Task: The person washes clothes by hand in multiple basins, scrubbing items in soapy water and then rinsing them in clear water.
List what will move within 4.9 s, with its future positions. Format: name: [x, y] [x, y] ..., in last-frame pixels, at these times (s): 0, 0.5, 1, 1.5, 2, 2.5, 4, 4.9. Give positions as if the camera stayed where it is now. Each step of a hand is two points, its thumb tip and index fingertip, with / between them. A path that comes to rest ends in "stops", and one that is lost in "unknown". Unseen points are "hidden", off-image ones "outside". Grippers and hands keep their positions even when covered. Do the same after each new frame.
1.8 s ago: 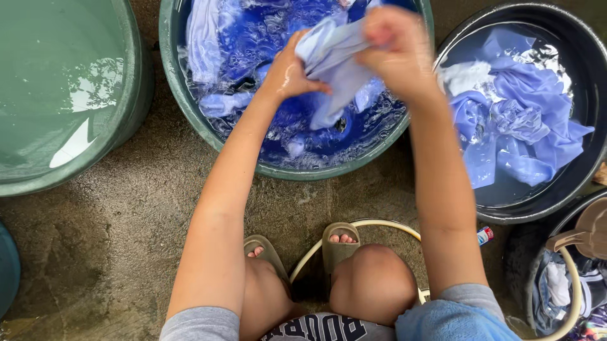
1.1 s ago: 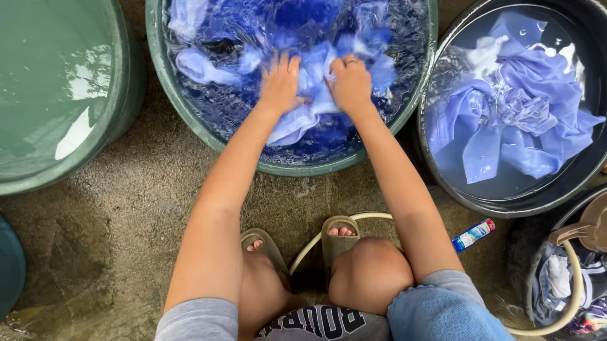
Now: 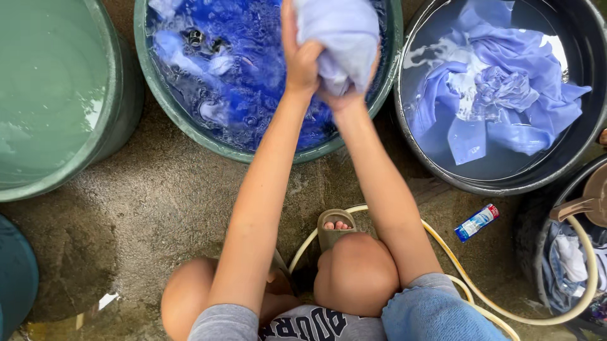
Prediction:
pale lavender-white garment: [340, 40] [305, 70] [300, 90] [465, 49] [465, 67] [439, 72] stops
white garment with maroon trim: hidden hidden hidden outside outside outside [290, 29] [295, 45]
left hand: [320, 41]/[298, 0] [266, 71]/[287, 38] [312, 122]/[323, 110] [409, 65]/[424, 46] [420, 135]/[435, 105] [432, 105]/[453, 86] [259, 34]/[253, 8] [287, 98]/[274, 40]
right hand: [369, 46]/[343, 27] [338, 63]/[316, 72] [270, 54]/[271, 60] [496, 57]/[478, 53] [421, 120]/[435, 97] [438, 103]/[442, 95] outside [300, 55]/[305, 28]

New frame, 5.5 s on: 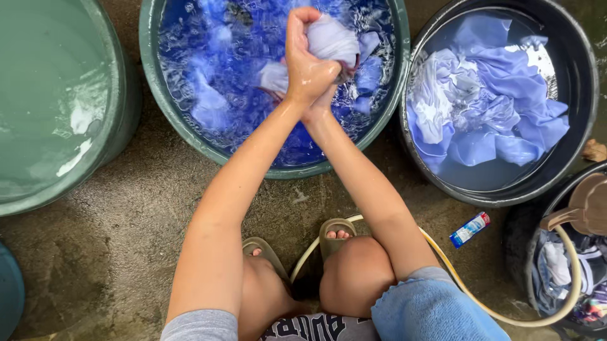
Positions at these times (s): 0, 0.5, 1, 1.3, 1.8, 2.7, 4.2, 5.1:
white garment with maroon trim: [321, 52] [305, 71] [311, 79] [306, 141] [532, 85] [494, 103] stops
bunch of small light blue clothes: hidden hidden hidden hidden hidden hidden [294, 118] [301, 103]
left hand: [331, 55]/[311, 17] [270, 64]/[304, 49] [315, 115]/[325, 91] [317, 167]/[320, 161] [476, 83]/[482, 48] [279, 114]/[266, 93] [256, 111]/[253, 106] [285, 109]/[282, 89]
right hand: [350, 58]/[318, 44] [322, 79]/[325, 43] [314, 40]/[293, 51] [284, 119]/[283, 110] [558, 97]/[558, 85] [345, 137]/[355, 88] [294, 130]/[299, 81] [303, 110]/[310, 94]

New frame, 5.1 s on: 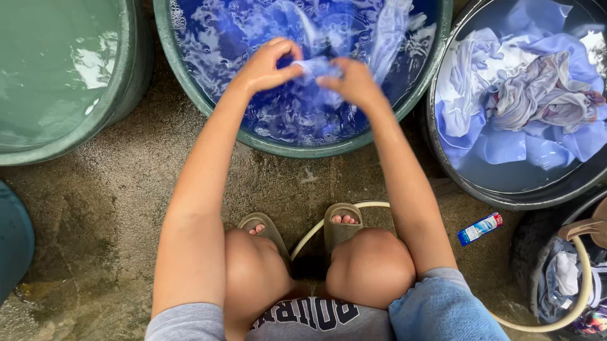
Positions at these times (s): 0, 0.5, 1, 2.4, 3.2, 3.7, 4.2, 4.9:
bunch of small light blue clothes: [318, 74] [385, 18] [375, 60] [576, 79] [545, 79] stops
light blue ribbed garment: hidden hidden hidden hidden [345, 1] outside outside [435, 14]
left hand: [300, 78]/[298, 56] [376, 24]/outside [396, 72]/[388, 51] [396, 6]/outside [250, 69]/[250, 39] [222, 54]/[200, 19] [234, 50]/[215, 20] [437, 20]/outside
right hand: [319, 82]/[329, 65] [425, 11]/[406, 5] [415, 39]/[393, 33] [543, 47]/outside outside outside [362, 48]/[365, 34] [463, 10]/[431, 1]

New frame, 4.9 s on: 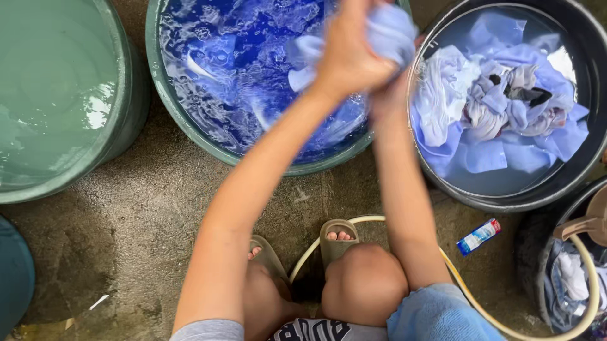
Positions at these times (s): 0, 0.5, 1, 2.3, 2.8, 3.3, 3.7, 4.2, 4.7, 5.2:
light blue ribbed garment: [379, 40] [347, 94] [335, 83] [501, 71] stops
long grey-white garment: [337, 123] hidden hidden [332, 129] [351, 57] [347, 66] [340, 74] [302, 67] [317, 45] [329, 68]
left hand: [389, 45]/outside [306, 84]/[334, 79] [338, 90]/[335, 77] [294, 125]/[288, 87] [304, 131]/[313, 91] [275, 96]/[274, 59] [263, 109]/[285, 86] [301, 130]/[271, 48] [290, 43]/[269, 22] [307, 107]/[288, 72]
right hand: [414, 36]/[386, 30] [332, 91]/[340, 81] [345, 29]/[344, 57] [323, 110]/[337, 85] unknown

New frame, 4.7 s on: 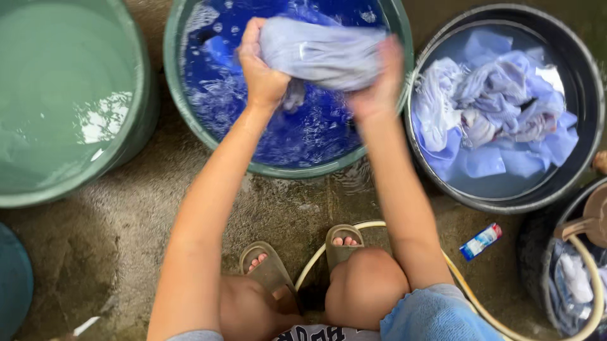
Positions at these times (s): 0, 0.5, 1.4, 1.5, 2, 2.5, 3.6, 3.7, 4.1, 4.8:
long grey-white garment: [322, 55] [334, 76] [348, 82] [356, 98] [311, 151] [458, 93] stops
lavender-purple garment: hidden hidden hidden hidden hidden hidden hidden hidden [299, 120] [327, 95]
left hand: [300, 51]/[279, 32] [312, 114]/[293, 82] [354, 100]/[364, 59] [350, 120]/[369, 87] [336, 187]/[336, 183] unknown
right hand: [391, 44]/[380, 36] [365, 50]/[361, 42] [384, 55]/[351, 54] [352, 71]/[331, 79] [302, 138]/[303, 132] [459, 143]/[486, 124] [346, 81]/[357, 64] [320, 96]/[336, 75] [302, 121]/[300, 116] [340, 74]/[347, 60]

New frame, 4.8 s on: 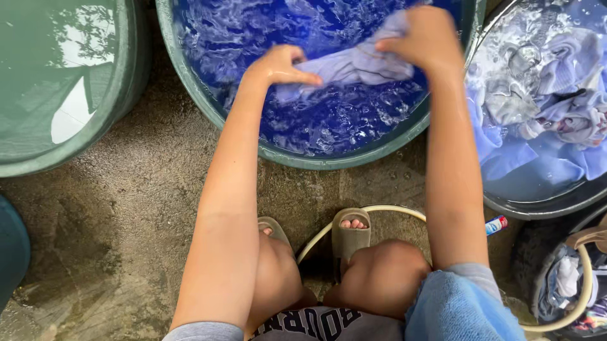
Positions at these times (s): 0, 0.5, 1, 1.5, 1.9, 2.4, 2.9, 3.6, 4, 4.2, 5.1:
lavender-purple garment: [356, 64] [331, 70] [382, 11] [389, 25] [367, 53] [371, 102] [473, 82] [547, 82] stops
left hand: [317, 82]/[304, 60] [309, 55]/[293, 7] [350, 34]/outside [373, 41]/outside [360, 30]/[398, 26] [381, 140]/[394, 137] [401, 112]/[413, 111] [211, 52]/[189, 11] [214, 52]/[198, 18] [217, 51]/[202, 20] [338, 91]/[318, 28]
right hand: [380, 46]/[393, 28] [340, 58]/[343, 49] outside [449, 22]/outside [361, 69]/[376, 59] [365, 70]/[357, 69] [468, 81]/[480, 65] [320, 42]/outside [295, 40]/[299, 22] [274, 78]/[275, 61] [318, 93]/[313, 56]

